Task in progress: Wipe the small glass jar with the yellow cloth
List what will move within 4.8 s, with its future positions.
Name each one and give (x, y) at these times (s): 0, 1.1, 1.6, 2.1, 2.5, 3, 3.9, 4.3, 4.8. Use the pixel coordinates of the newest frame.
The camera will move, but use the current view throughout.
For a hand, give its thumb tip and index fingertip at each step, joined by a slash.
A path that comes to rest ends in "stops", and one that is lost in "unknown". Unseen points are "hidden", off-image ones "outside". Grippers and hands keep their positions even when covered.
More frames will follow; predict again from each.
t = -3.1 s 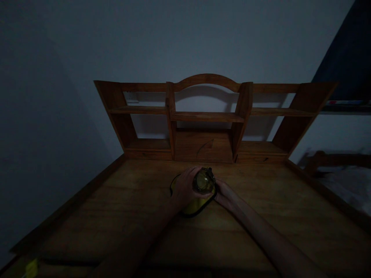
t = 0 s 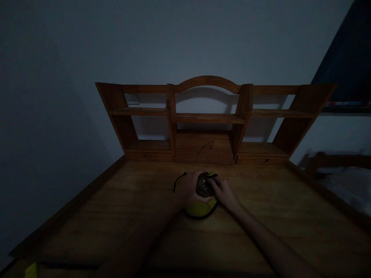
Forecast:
small glass jar: (204, 185) (210, 180) (214, 178) (214, 184) (206, 182) (209, 185) (205, 180) (203, 178) (205, 181)
yellow cloth with black trim: (198, 202) (195, 195) (196, 194) (199, 201) (197, 202) (200, 202) (197, 204) stops
right hand: (210, 180)/(208, 183) (212, 180)/(208, 182) (215, 180)/(210, 180) (214, 177)/(211, 182) (211, 183)/(209, 183) (211, 182)/(209, 181) (214, 174)/(207, 175) (214, 175)/(208, 176) (214, 179)/(209, 178)

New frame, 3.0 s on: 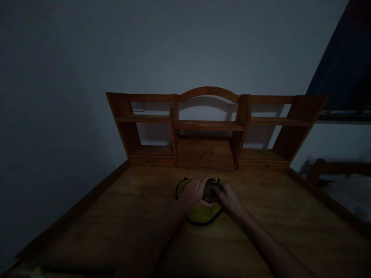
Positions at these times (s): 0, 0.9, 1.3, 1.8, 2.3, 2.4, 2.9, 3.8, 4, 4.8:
small glass jar: (210, 191) (206, 185) (204, 183) (206, 187) (206, 186) (206, 186) (208, 191) (209, 194) (209, 193) (209, 187)
left hand: (215, 204)/(211, 179) (211, 197)/(203, 173) (211, 197)/(201, 172) (212, 202)/(206, 175) (213, 201)/(205, 175) (213, 201)/(204, 175) (215, 207)/(211, 180) (215, 212)/(212, 183) (216, 211)/(212, 181) (213, 202)/(212, 176)
right hand: (212, 187)/(210, 186) (215, 179)/(208, 180) (214, 181)/(209, 181) (214, 185)/(210, 183) (216, 179)/(210, 180) (215, 179)/(209, 180) (210, 187)/(209, 182) (212, 189)/(210, 186) (212, 189)/(210, 185) (211, 184)/(209, 186)

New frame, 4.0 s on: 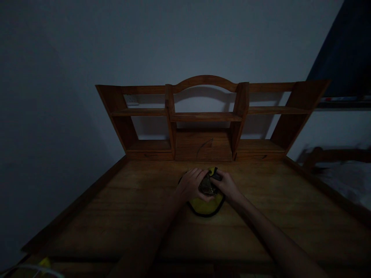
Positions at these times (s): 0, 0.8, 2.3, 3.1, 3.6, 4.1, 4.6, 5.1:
small glass jar: (207, 184) (207, 178) (210, 179) (210, 179) (210, 178) (206, 174) stops
yellow cloth with black trim: (203, 201) (200, 198) (204, 190) stops
left hand: (214, 200)/(210, 172) (212, 192)/(210, 167) (211, 188)/(213, 167) (213, 189)/(215, 168) (211, 187)/(213, 168) (210, 183)/(206, 163) stops

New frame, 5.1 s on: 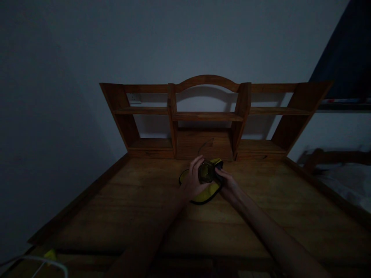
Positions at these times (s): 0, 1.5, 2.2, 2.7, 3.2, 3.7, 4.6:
small glass jar: (206, 172) (210, 178) (209, 177) stops
left hand: (212, 181)/(204, 160) (215, 187)/(212, 166) (211, 184)/(211, 165) (212, 186)/(212, 166) (210, 182)/(207, 163) (213, 185)/(210, 166) (212, 185)/(211, 165)
right hand: (215, 170)/(211, 166) (211, 173)/(210, 175) (211, 175)/(210, 175) (212, 174)/(211, 175) (209, 174)/(209, 173) (210, 173)/(210, 176) (212, 174)/(213, 178)

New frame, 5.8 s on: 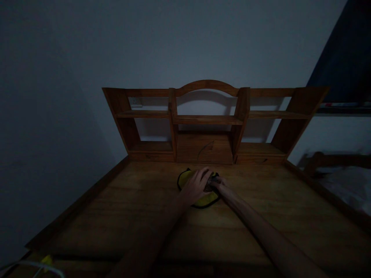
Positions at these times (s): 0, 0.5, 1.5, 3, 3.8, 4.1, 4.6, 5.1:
small glass jar: (209, 183) (209, 183) (209, 183) (209, 183) (205, 175) (203, 175) (205, 176) (210, 182)
left hand: (213, 191)/(213, 171) (214, 192)/(211, 170) (209, 190)/(213, 172) (211, 190)/(211, 170) (211, 182)/(203, 163) (210, 182)/(202, 164) (211, 185)/(205, 165) (212, 191)/(212, 171)
right hand: (209, 182)/(208, 182) (209, 179)/(209, 182) (212, 179)/(209, 175) (210, 179)/(209, 179) (213, 173)/(207, 173) (212, 175)/(208, 174) (211, 178)/(208, 176) (210, 180)/(210, 180)

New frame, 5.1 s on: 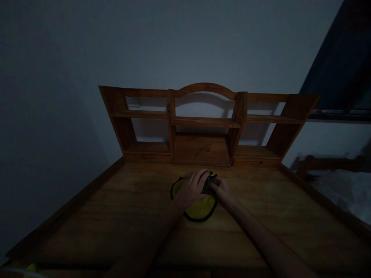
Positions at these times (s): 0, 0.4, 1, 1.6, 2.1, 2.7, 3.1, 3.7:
small glass jar: (208, 184) (207, 185) (205, 181) (201, 177) stops
left hand: (209, 193)/(210, 173) (209, 194)/(210, 172) (209, 189)/(205, 169) (206, 186)/(201, 166) (210, 188)/(201, 166) (208, 184)/(198, 165) (208, 185)/(198, 165) (210, 187)/(202, 166)

